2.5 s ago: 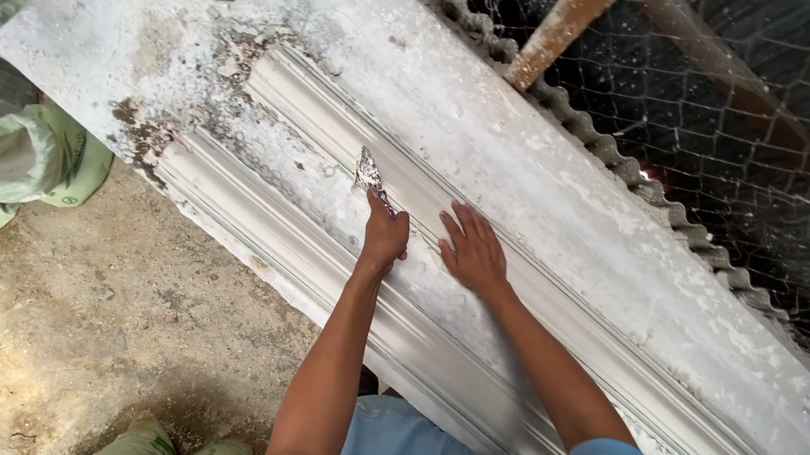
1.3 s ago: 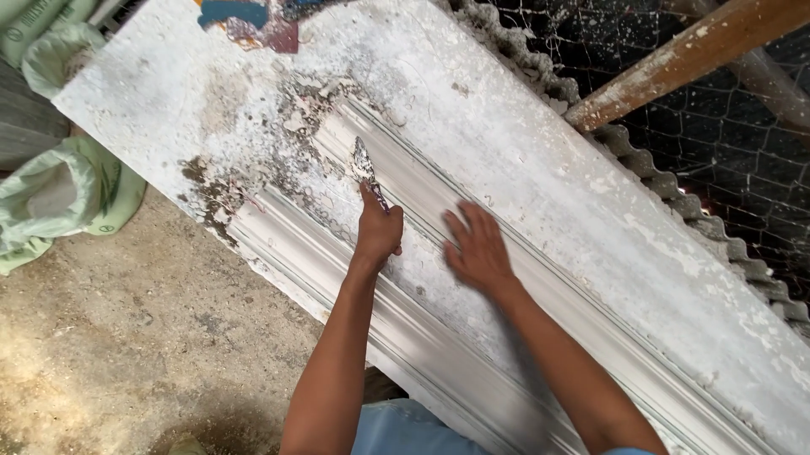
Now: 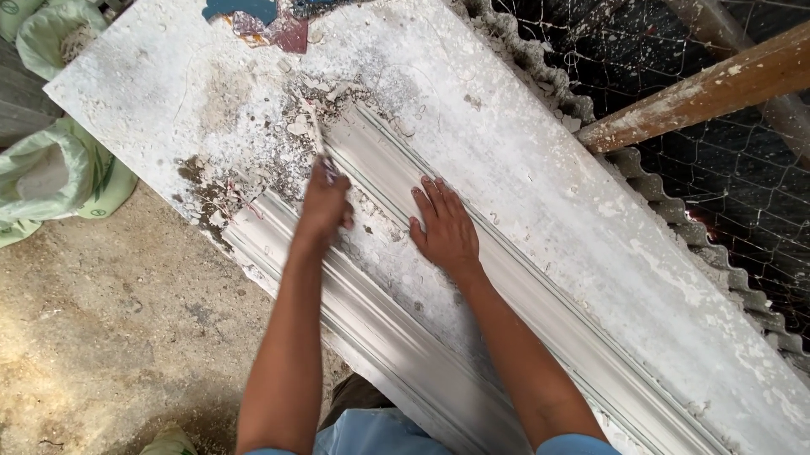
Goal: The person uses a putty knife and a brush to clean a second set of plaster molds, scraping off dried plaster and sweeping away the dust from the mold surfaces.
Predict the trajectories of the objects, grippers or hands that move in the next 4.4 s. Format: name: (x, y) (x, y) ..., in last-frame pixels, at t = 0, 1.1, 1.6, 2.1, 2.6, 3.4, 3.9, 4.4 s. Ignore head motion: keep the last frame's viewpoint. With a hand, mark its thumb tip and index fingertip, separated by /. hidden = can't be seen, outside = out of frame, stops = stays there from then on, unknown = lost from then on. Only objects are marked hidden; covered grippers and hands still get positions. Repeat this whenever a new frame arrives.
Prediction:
putty knife with purple and yellow handle: (321, 147) (311, 152) (294, 423) outside outside (143, 375) outside outside
left hand: (343, 179)/(321, 159) (322, 183)/(304, 172) (300, 430)/(291, 408) outside outside (106, 382)/(127, 364) outside outside
right hand: (412, 217)/(413, 189) (412, 220)/(412, 191) (422, 327)/(425, 294) outside outside (155, 406)/(164, 368) outside outside

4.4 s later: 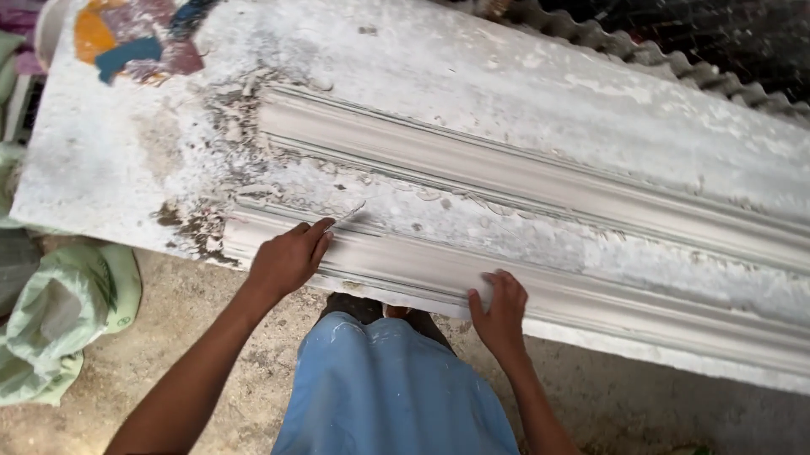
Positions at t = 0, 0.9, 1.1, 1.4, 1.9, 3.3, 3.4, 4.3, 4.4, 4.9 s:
putty knife with purple and yellow handle: (335, 224) (385, 223) (388, 223) (389, 212) (598, 277) outside outside outside outside outside
left hand: (328, 236)/(330, 223) (358, 221)/(384, 223) (366, 220)/(390, 219) (364, 207)/(389, 209) (575, 266)/(592, 268) outside outside outside outside outside
right hand: (472, 291)/(483, 281) (502, 288)/(558, 296) (507, 291)/(564, 299) (530, 285)/(586, 293) (613, 319)/(671, 329) outside outside outside outside outside

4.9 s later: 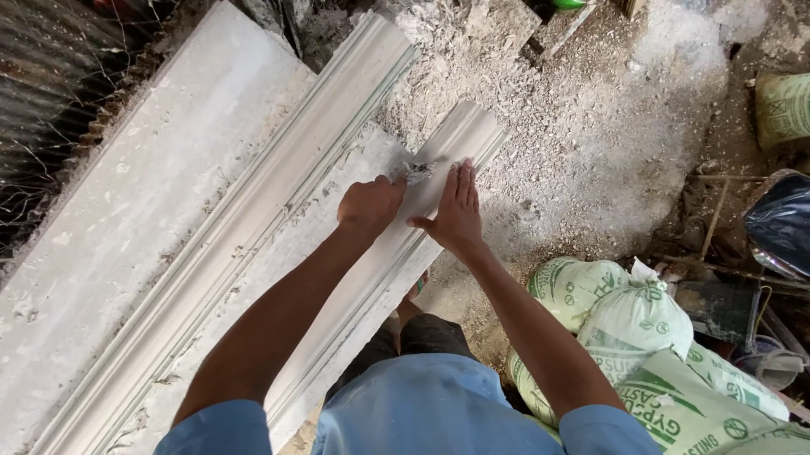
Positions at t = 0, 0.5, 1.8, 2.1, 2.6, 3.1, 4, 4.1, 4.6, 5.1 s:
putty knife with purple and yellow handle: (406, 177) (362, 228) (390, 152) (369, 162) (367, 251) (375, 295) (425, 229) (436, 217) (493, 149) (466, 199)
left hand: (389, 202)/(394, 193) (342, 253)/(351, 237) (384, 150)/(379, 167) (361, 159)/(350, 177) (366, 274)/(362, 260) (374, 327)/(376, 303) (428, 261)/(431, 248) (440, 247)/(442, 236) (497, 187)/(493, 176) (472, 227)/(452, 207)
right hand: (400, 223)/(452, 165) (425, 200)/(475, 142) (427, 202)/(476, 145) (428, 200)/(477, 142) (426, 196)/(477, 139) (445, 216)/(479, 194) (495, 170)/(485, 171) (501, 158)/(480, 166) (500, 156)/(477, 165) (526, 122)/(519, 125)

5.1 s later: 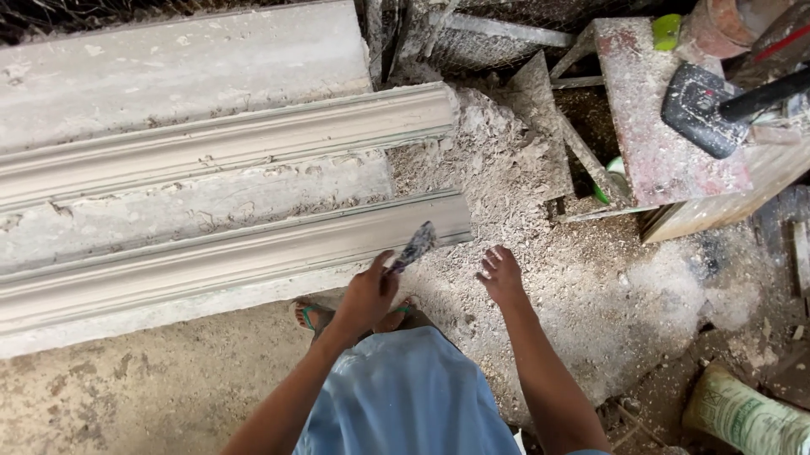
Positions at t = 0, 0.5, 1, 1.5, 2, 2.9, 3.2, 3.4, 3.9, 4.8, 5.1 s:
putty knife with purple and yellow handle: (405, 257) (388, 167) (370, 171) (261, 207) (317, 277) (193, 293) (120, 310) (73, 321) outside outside outside
left hand: (392, 280)/(391, 254) (369, 188)/(384, 174) (352, 185)/(367, 174) (264, 224)/(252, 200) (357, 290)/(323, 284) (235, 302)/(203, 297) (167, 316)/(134, 311) (118, 327)/(86, 322) (23, 344)/outside outside outside
right hand: (501, 246)/(496, 245) (483, 206)/(485, 203) (492, 232)/(495, 228) (409, 205)/(404, 194) (343, 255)/(321, 244) (316, 265)/(293, 254) (214, 292)/(182, 287) (159, 300)/(120, 298) (141, 300)/(97, 296) outside outside

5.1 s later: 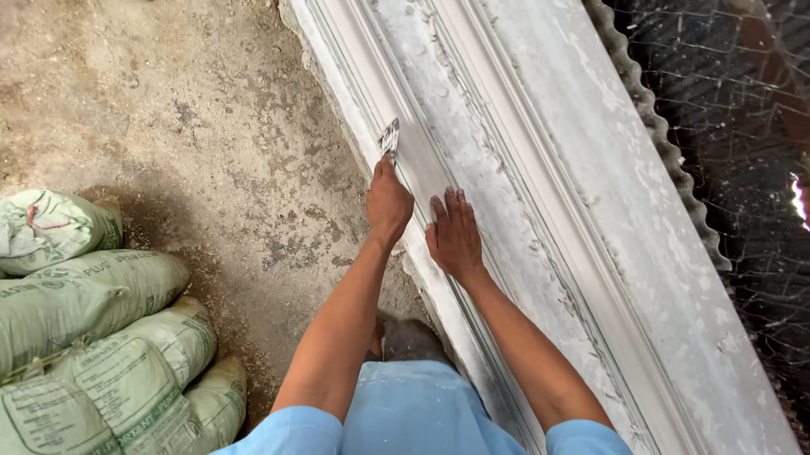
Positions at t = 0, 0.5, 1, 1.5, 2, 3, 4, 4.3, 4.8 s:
putty knife with purple and yellow handle: (389, 149) (329, 15) outside outside outside outside outside outside outside
left hand: (394, 189)/(388, 161) (334, 51)/(329, 27) outside outside outside outside outside outside outside
right hand: (429, 224)/(434, 197) (368, 89)/(372, 59) (330, 11)/outside outside outside outside outside outside outside

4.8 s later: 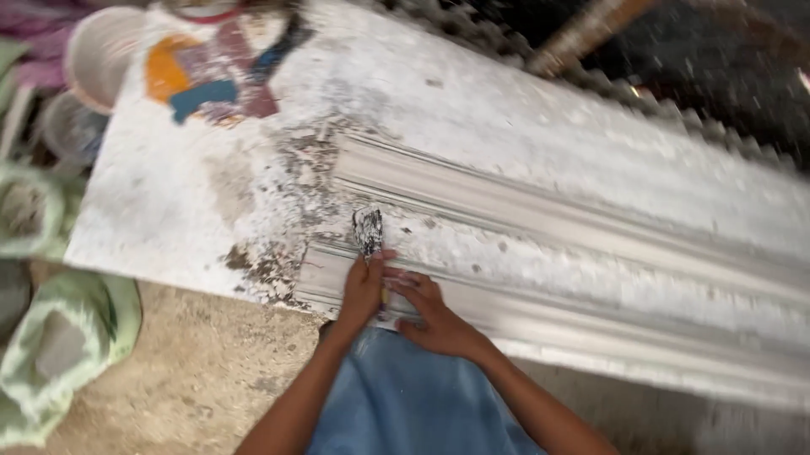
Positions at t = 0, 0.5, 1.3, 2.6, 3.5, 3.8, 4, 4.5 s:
putty knife with purple and yellow handle: (373, 253) (421, 262) (629, 304) (753, 335) outside outside outside outside
left hand: (383, 258)/(397, 255) (411, 266)/(414, 257) (621, 302)/(620, 301) (749, 335)/(734, 329) outside outside outside outside
right hand: (396, 323)/(389, 287) (536, 333)/(592, 342) (533, 324)/(580, 334) (778, 396)/(785, 393) outside outside outside outside

